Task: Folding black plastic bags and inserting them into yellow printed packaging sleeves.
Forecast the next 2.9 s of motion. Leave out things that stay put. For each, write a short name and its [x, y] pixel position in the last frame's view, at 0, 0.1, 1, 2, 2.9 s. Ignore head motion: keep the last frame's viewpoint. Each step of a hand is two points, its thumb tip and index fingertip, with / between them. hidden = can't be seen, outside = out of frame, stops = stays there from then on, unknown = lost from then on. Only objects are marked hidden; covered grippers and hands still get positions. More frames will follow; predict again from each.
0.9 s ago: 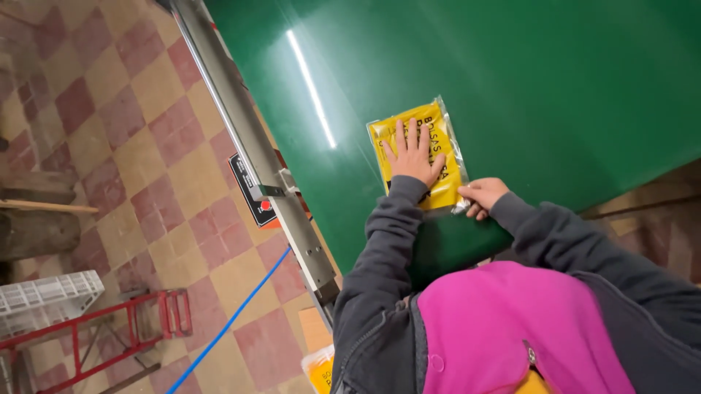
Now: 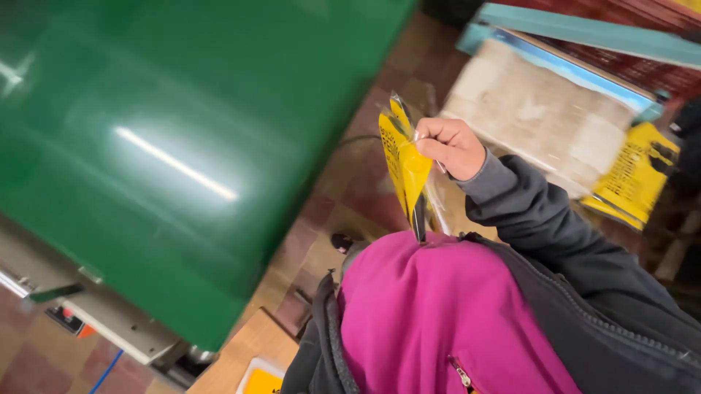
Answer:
yellow printed pack of black bags: [404, 166] [447, 172] [622, 168] [530, 139] [510, 108]
yellow printed pack of black bags: hidden hidden [628, 111] [563, 162] [582, 132]
left hand: [353, 137]/[338, 87] [385, 153]/[376, 113] [667, 195]/[684, 96] [500, 117]/[497, 121] [495, 58]/[486, 64]
right hand: [419, 144]/[420, 151] [465, 152]/[465, 157] [662, 149]/[662, 153] [577, 139]/[572, 135] [627, 112]/[631, 111]

